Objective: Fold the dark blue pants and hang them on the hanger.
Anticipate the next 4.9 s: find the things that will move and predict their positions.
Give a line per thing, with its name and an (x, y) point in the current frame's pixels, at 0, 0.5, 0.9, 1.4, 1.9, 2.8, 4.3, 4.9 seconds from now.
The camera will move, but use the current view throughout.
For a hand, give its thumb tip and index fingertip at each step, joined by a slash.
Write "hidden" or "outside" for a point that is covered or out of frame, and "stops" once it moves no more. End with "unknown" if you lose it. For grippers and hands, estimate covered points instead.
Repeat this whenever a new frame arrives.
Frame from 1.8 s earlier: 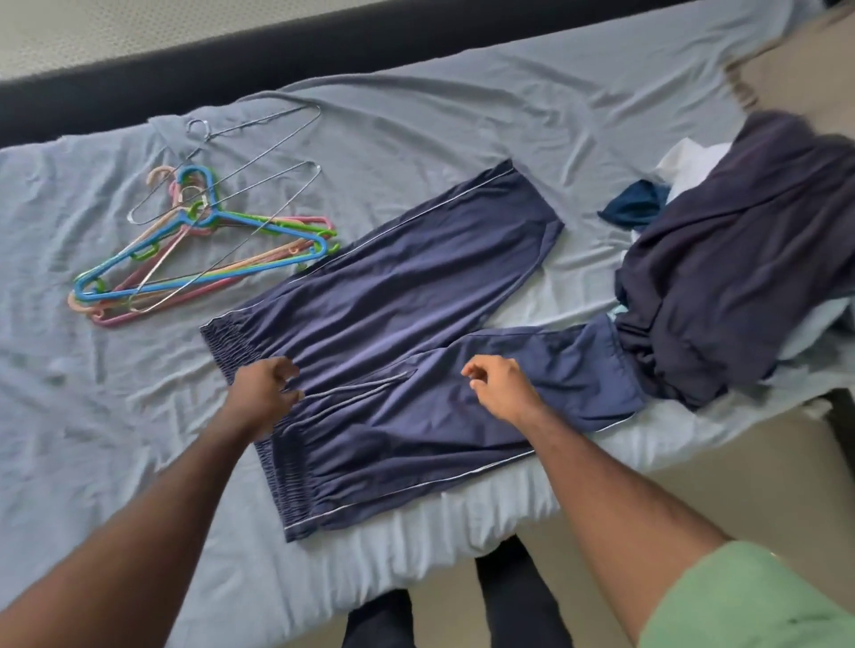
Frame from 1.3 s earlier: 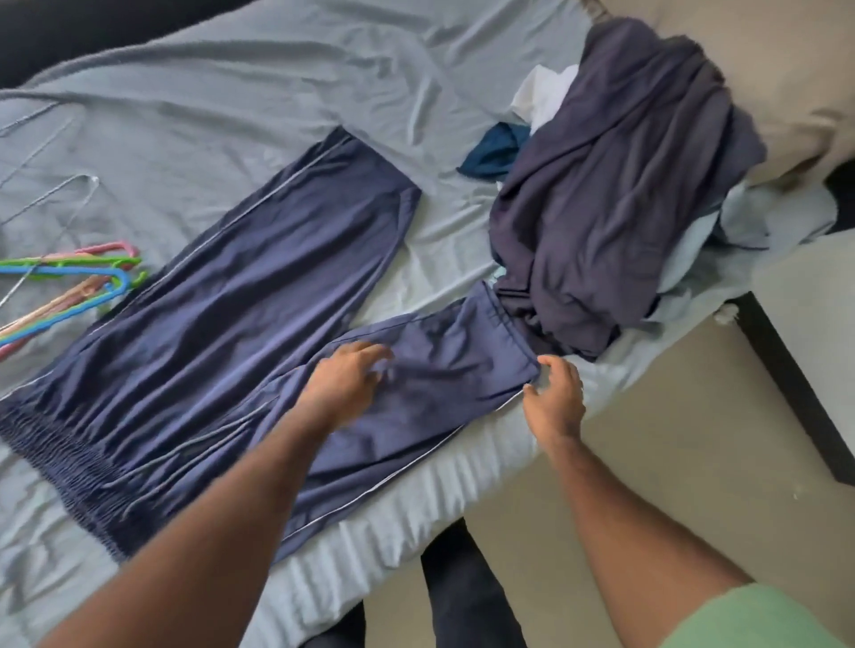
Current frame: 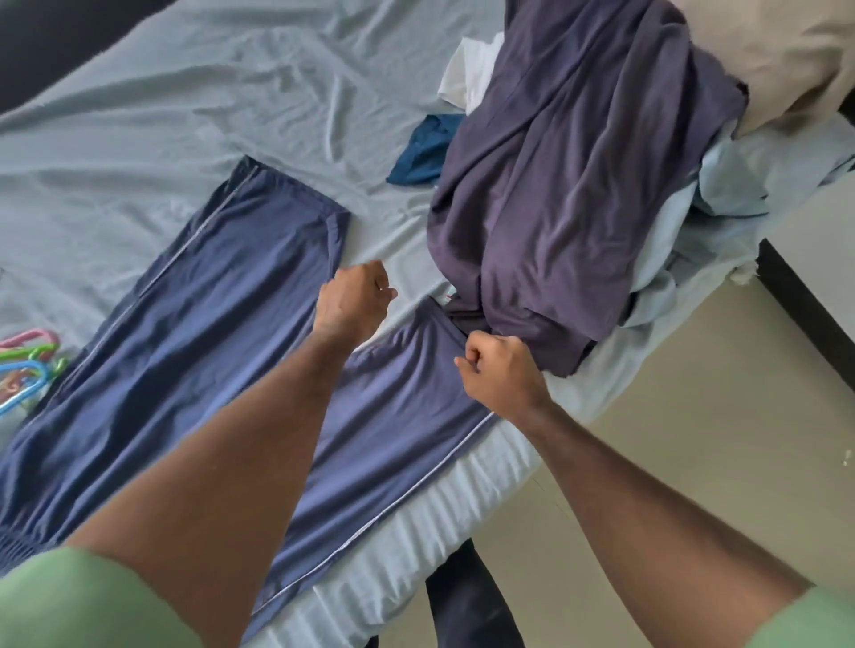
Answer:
dark blue pants: (247, 421) (247, 421) (239, 418) (216, 438) (252, 484) (310, 480) (224, 578) (252, 547)
left hand: (390, 288)/(383, 290) (129, 331)/(115, 319) (87, 350)/(72, 329) (98, 375)/(76, 379) (212, 476)/(190, 477) (320, 560)/(328, 557) outside/(72, 637) outside
right hand: (461, 365)/(480, 363) (272, 225)/(291, 226) (251, 194)/(199, 166) (275, 192)/(264, 186) (428, 298)/(401, 288) (505, 400)/(502, 393) outside outside

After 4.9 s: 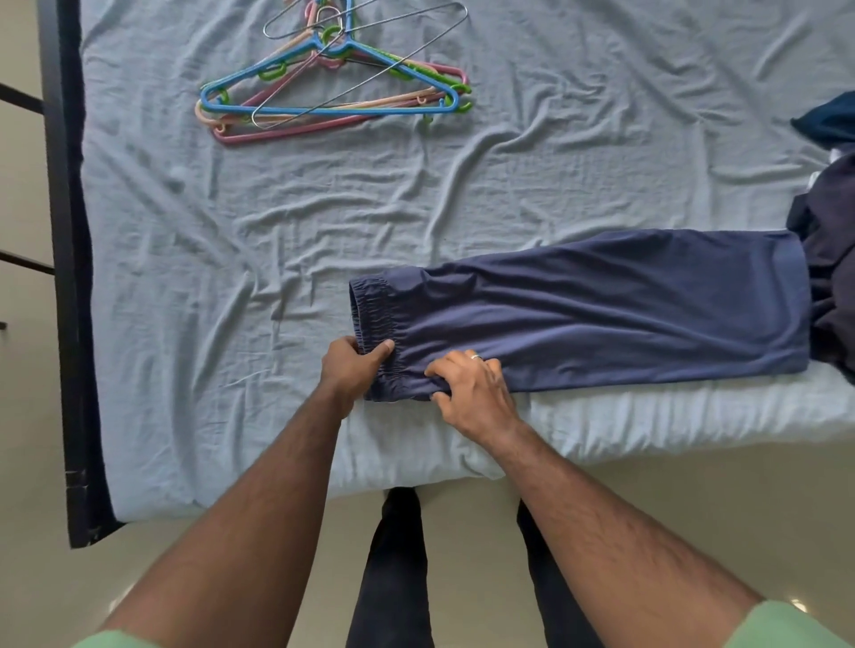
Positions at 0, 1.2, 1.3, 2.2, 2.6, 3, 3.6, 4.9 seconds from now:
dark blue pants: (581, 314) (559, 296) (559, 296) (559, 296) (559, 296) (559, 296) (559, 296) (537, 307)
silver wire hanger: (358, 64) (358, 64) (358, 64) (369, 108) (372, 195) (377, 240) (368, 242) (302, 312)
silver wire hanger: outside outside outside outside (396, 52) (387, 77) (379, 97) (366, 72)
blue plastic hanger: (334, 80) (334, 80) (334, 80) (334, 80) (354, 116) (344, 115) stops
green plastic hanger: (345, 76) (345, 76) (345, 76) (345, 76) (371, 114) (357, 103) stops
left hand: (393, 341)/(377, 347) (270, 197)/(253, 207) (275, 177)/(258, 188) (287, 129)/(278, 131) (307, 159)/(293, 161) (307, 195)/(316, 203) (291, 200)/(304, 208) (260, 341)/(253, 334)
right hand: (434, 392)/(429, 375) (329, 182)/(330, 190) (349, 156)/(351, 164) (362, 89)/(357, 100) (370, 197)/(360, 201) (374, 151)/(362, 146) (351, 145)/(317, 127) (311, 354)/(369, 314)

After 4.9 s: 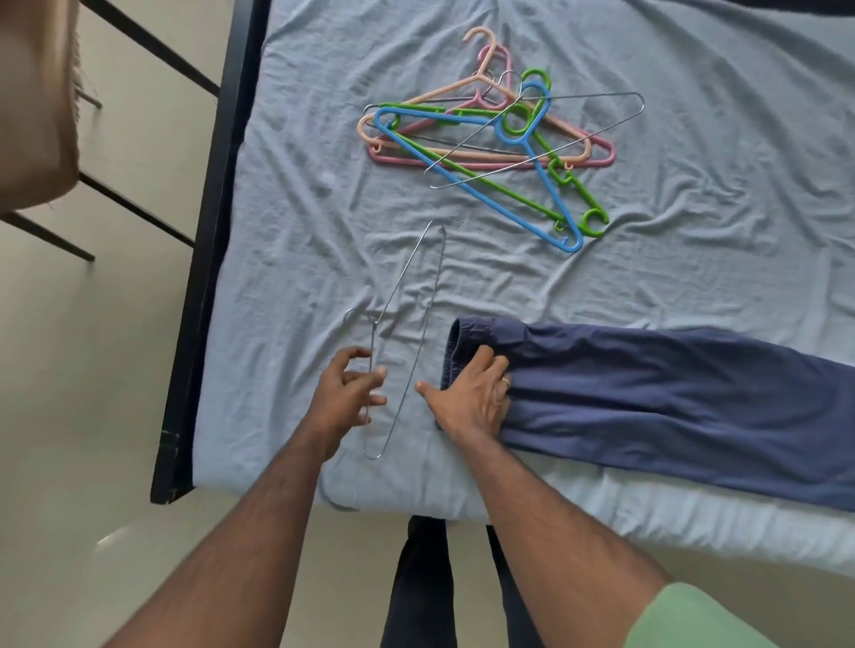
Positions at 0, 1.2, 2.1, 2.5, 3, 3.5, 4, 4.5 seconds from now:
dark blue pants: (655, 404) (655, 402) (602, 371) (595, 372) (585, 369) (583, 370) (628, 381) hidden
silver wire hanger: (401, 334) (422, 332) (429, 336) (459, 339) (512, 347) (589, 359) (628, 343) hidden
left hand: (386, 368)/(376, 357) (380, 309)/(395, 327) (420, 306)/(420, 336) (433, 316)/(428, 331) (399, 340)/(388, 340) (408, 347)/(366, 329) (540, 372)/(547, 398) unknown
right hand: (416, 384)/(476, 360) (487, 320)/(502, 316) (425, 330)/(405, 328) (461, 330)/(444, 329) (510, 338)/(511, 330) (579, 352)/(584, 346) (622, 290)/(620, 301) unknown

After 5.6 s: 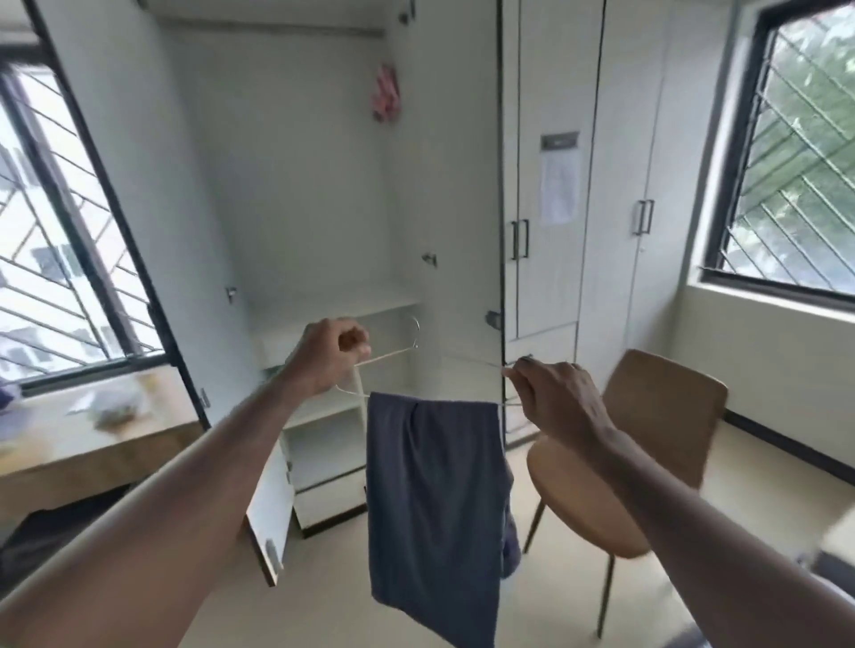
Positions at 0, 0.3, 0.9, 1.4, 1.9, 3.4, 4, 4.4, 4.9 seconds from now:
dark blue pants: (438, 501) (361, 369) (334, 235) (328, 191) (329, 158) (357, 115) (344, 117) stops
silver wire hanger: (421, 374) (345, 277) (320, 149) (314, 124) (323, 98) (352, 60) (344, 63) (339, 66) hidden
left hand: (369, 355)/(369, 348) (304, 300)/(299, 301) (304, 199)/(302, 209) (298, 144)/(294, 154) (307, 119)/(302, 125) (336, 92)/(333, 98) (336, 98)/(334, 104) (353, 118)/(349, 125) (400, 179)/(396, 184)
right hand: (507, 366)/(525, 386) (408, 270)/(422, 288) (362, 138)/(375, 153) (337, 108)/(350, 115) (341, 82)/(351, 89) (365, 39)/(372, 39) (361, 46)/(368, 48) (371, 86)/(376, 92) (413, 165)/(419, 172)

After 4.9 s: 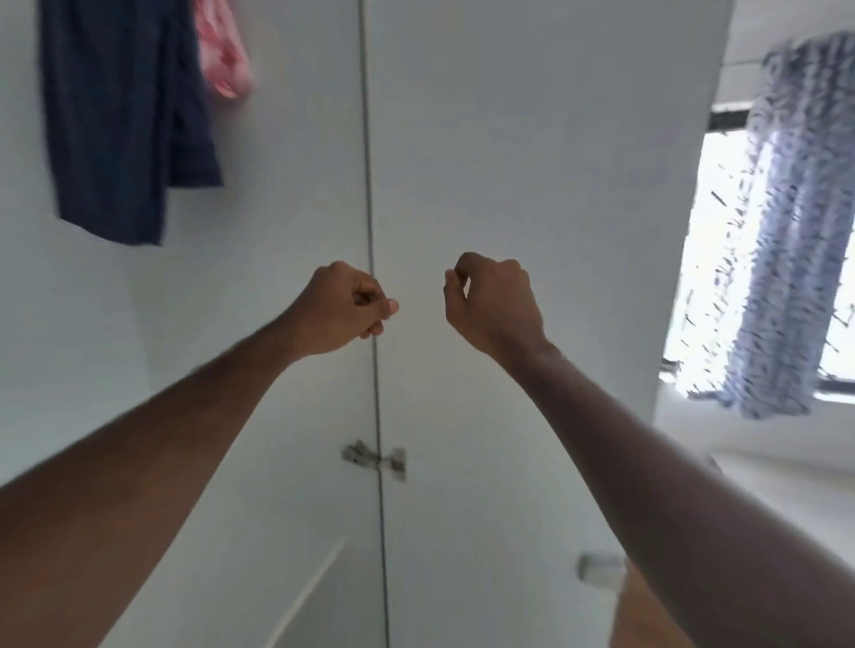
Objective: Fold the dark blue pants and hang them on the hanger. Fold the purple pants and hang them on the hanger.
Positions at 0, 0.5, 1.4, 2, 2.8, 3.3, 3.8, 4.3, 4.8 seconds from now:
left hand: (389, 309)/(378, 326) outside unknown
right hand: (454, 274)/(462, 293) outside unknown

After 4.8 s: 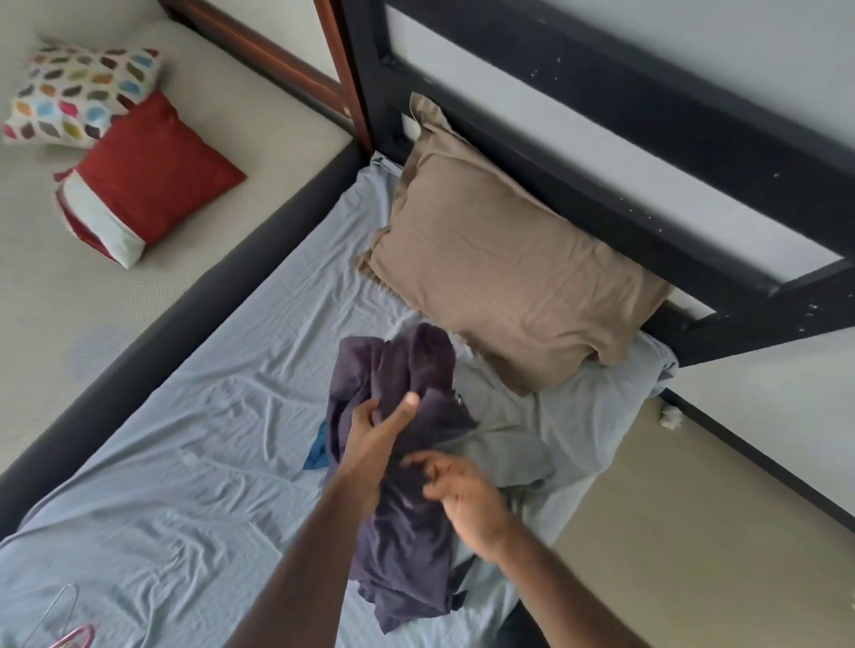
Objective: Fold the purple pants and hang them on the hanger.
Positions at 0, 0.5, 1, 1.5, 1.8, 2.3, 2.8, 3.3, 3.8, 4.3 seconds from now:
purple pants: (398, 461) (393, 493) (342, 585) (362, 647) outside outside outside outside outside hidden
left hand: (419, 396)/(396, 409) (369, 531)/(387, 517) outside outside outside outside outside outside outside unknown
right hand: (421, 499)/(409, 487) (421, 486)/(417, 479) outside outside outside outside outside outside outside unknown

